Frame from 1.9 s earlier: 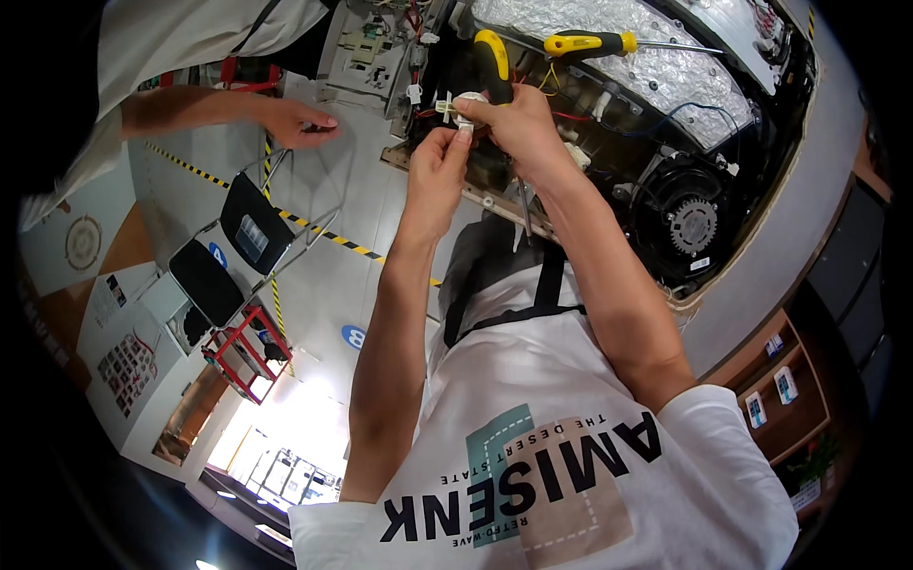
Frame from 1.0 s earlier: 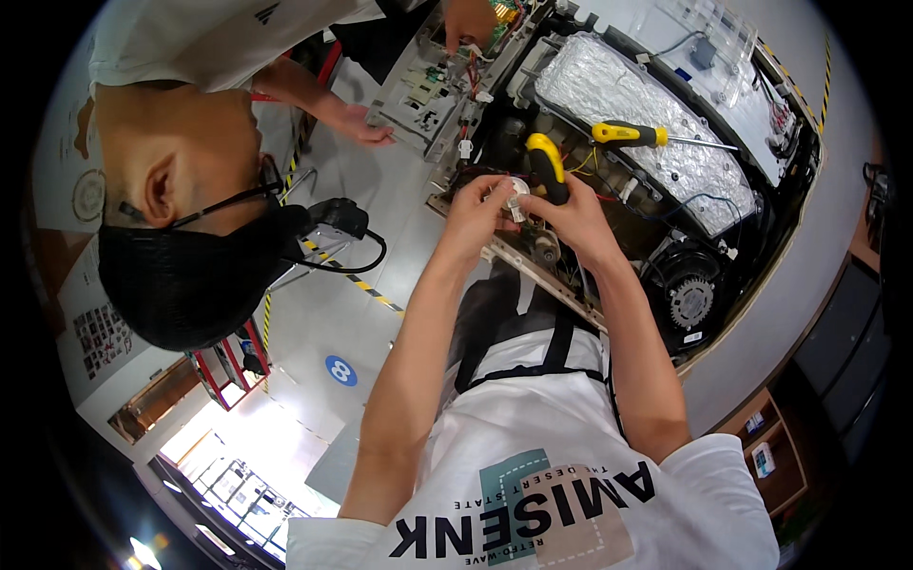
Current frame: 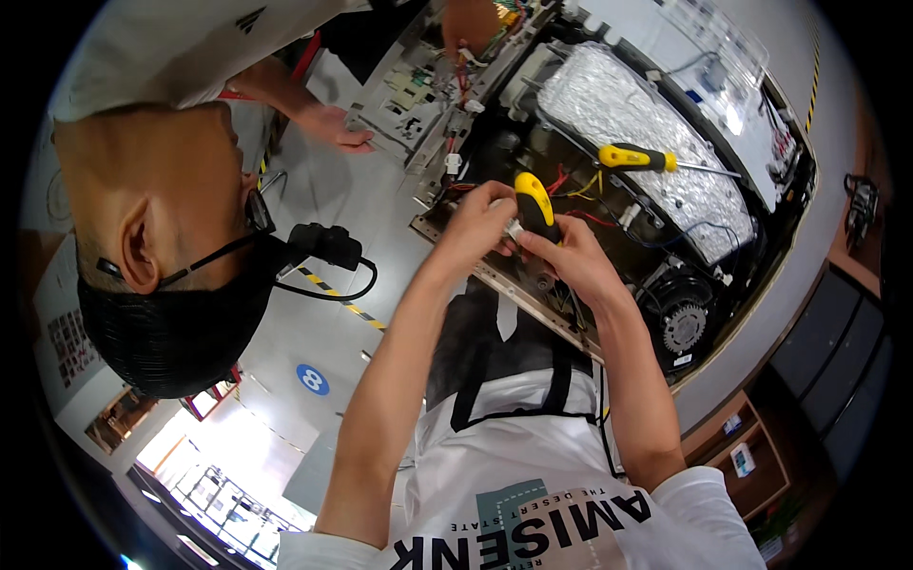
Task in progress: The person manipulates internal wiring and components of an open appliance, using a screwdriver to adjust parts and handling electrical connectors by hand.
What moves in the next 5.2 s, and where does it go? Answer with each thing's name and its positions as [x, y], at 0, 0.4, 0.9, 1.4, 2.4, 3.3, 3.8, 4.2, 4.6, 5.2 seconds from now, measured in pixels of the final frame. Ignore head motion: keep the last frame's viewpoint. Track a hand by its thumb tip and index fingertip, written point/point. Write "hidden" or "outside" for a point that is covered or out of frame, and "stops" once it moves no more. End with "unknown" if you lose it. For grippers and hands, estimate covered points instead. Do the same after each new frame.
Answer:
yellow and black screwdriver: [545, 232] [545, 240] [540, 235] [543, 237] [538, 243] [761, 347] [653, 503] [617, 515] [671, 512] [789, 374]
round white plastic component with wire plug: [511, 225] [516, 230] hidden hidden [507, 245] [476, 221] [476, 187] hidden hidden hidden
left hand: [515, 202]/[519, 201] [521, 202]/[520, 206] [510, 192]/[512, 207] [509, 190]/[514, 206] [500, 206]/[507, 203] [493, 225]/[486, 206] [495, 189]/[484, 167] [496, 144]/[479, 146] [663, 207]/[642, 173] [794, 312]/[793, 299]
right hand: [521, 234]/[520, 236] [516, 247]/[523, 249] [514, 248]/[518, 246] [513, 250]/[513, 245] [512, 257]/[507, 245] [782, 336]/[766, 307] [680, 502]/[675, 490] [638, 515]/[632, 507] [685, 507]/[679, 503] [794, 367]/[791, 362]

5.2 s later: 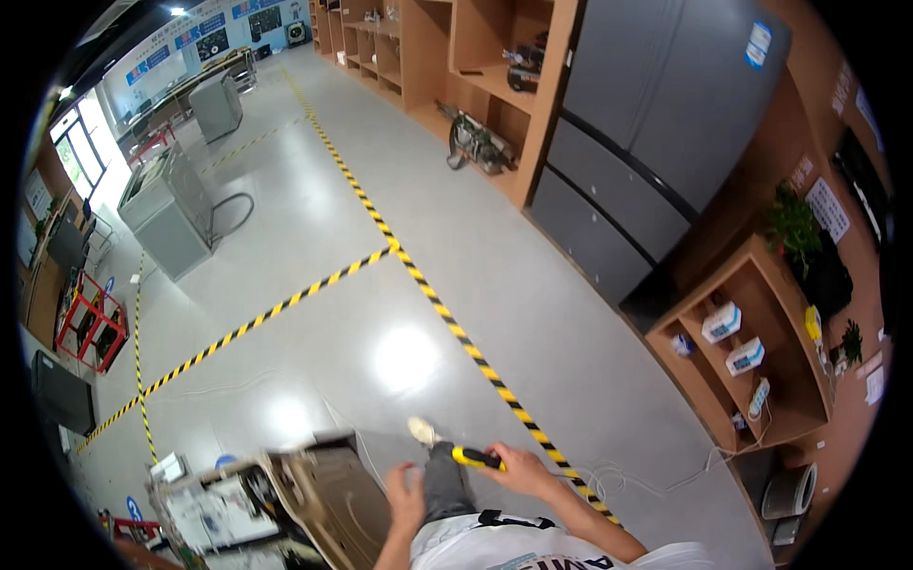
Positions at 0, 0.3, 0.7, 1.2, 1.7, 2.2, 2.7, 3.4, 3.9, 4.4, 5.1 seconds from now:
yellow and black screwdriver: [499, 463] [443, 359] [324, 235] [248, 181] [236, 132] [185, 131] [164, 126] [152, 136] [149, 128] [157, 113] [161, 109]
left hand: [413, 472]/[406, 464] [415, 343]/[415, 351] [300, 228]/[303, 245] [231, 201]/[240, 202] [223, 134]/[227, 134] [176, 132]/[176, 134] [166, 125]/[165, 126] [152, 138]/[153, 137] [147, 131]/[150, 129] [154, 118]/[157, 114] [158, 115]/[160, 111]
right hand: [479, 471]/[489, 453] [421, 368]/[438, 349] [361, 222]/[367, 228] [273, 147]/[275, 151] [259, 125]/[262, 126] [223, 107]/[226, 108] [205, 112]/[207, 113] [166, 125]/[167, 126] [164, 132]/[166, 133] [159, 139]/[160, 139] [152, 150]/[153, 150]

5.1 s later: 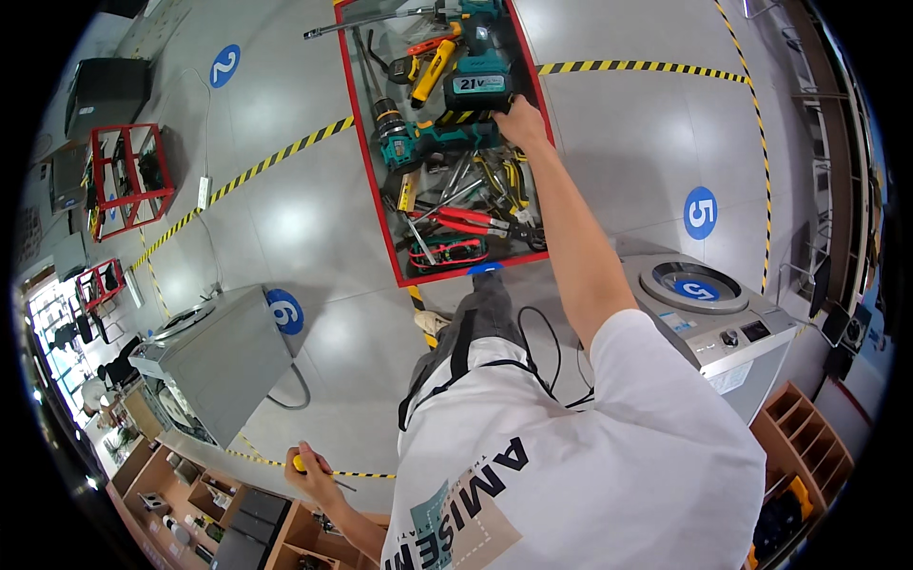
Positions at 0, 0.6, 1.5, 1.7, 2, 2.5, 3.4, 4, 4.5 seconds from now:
yellow and black screwdriver: [312, 470] [317, 472] [302, 457] [277, 480] [289, 524] [290, 543] [242, 525] [236, 517] [185, 492]
yellow and black screwdriver: hidden hidden [477, 148] [322, 303] [256, 456] [267, 498] [212, 493] [199, 495] [179, 471]
left hand: [296, 442]/[311, 460] [306, 445]/[320, 463] [315, 433]/[320, 442] [288, 452]/[285, 447] [287, 508]/[289, 505] [295, 531]/[293, 530] [240, 516]/[244, 517] [238, 510]/[242, 513] [186, 486]/[189, 488]
right hand: [492, 116]/[518, 103] [506, 110]/[530, 101] [533, 137]/[545, 94] [335, 298]/[322, 250] [237, 455]/[220, 435] [255, 493]/[252, 487] [213, 493]/[215, 494] [203, 499]/[203, 497] [181, 475]/[181, 471]

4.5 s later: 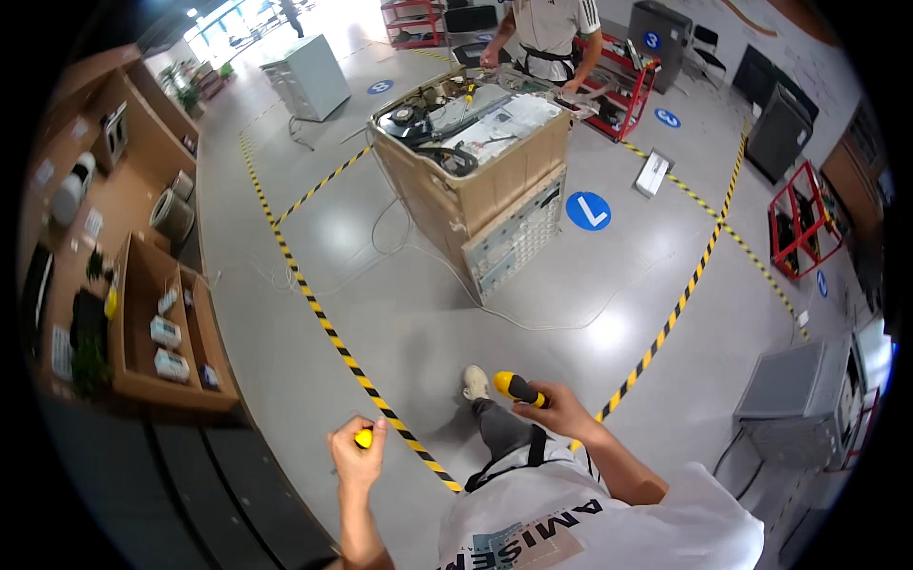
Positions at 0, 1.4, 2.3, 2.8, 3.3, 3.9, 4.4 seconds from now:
yellow and black screwdriver: [364, 440] [354, 83] [437, 150] [437, 145] [428, 146] stops
yellow and black screwdriver: [542, 400] [361, 125] [423, 176] [413, 173] [322, 141] [352, 91] [340, 83]
left hand: [381, 420]/[372, 434] [357, 76]/[362, 82] [364, 95]/[366, 101] [370, 98]/[371, 104] [442, 81]/[447, 88] [385, 77]/[385, 80] [404, 72]/[404, 75]
right hand: [515, 409]/[518, 400] [352, 123]/[361, 121] [419, 170]/[423, 179] [413, 166]/[418, 176] [333, 143]/[332, 148] [361, 94]/[362, 97] [350, 85]/[349, 90]

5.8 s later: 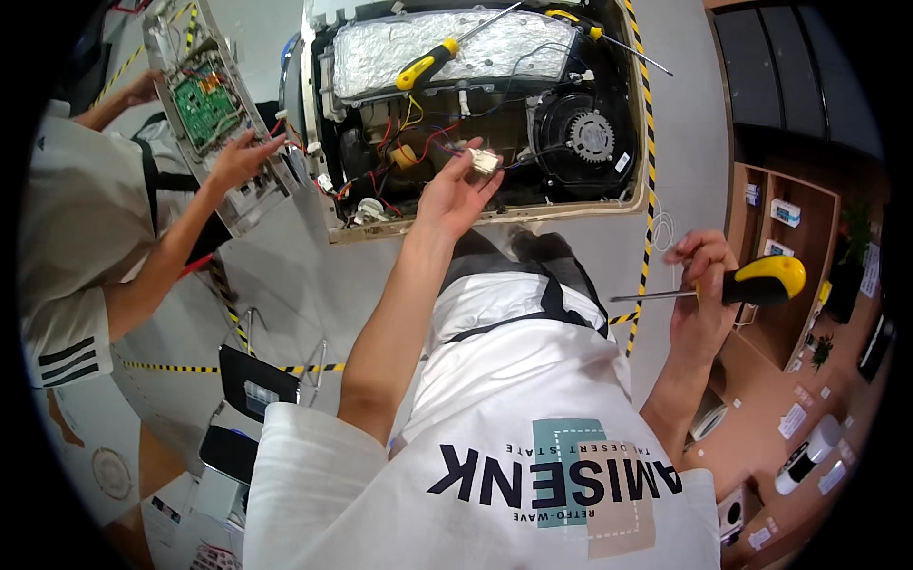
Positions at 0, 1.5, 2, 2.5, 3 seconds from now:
yellow and black screwdriver: [718, 288] [644, 155] [531, 160] [554, 153] [662, 128]
white connector with blue and red wires: [478, 160] [484, 161] [483, 160] [433, 151] [458, 183]
white connector with dark cable: [491, 165] [501, 162] [499, 160] [518, 152] [652, 107]
left hand: [467, 152]/[477, 141] [472, 162]/[484, 152] [467, 160]/[476, 153] [418, 151]/[436, 147] [446, 171]/[456, 170]
right hand: [713, 261]/[692, 270] [596, 149]/[596, 154] [494, 178]/[502, 162] [517, 166]/[526, 153] [653, 112]/[647, 114]

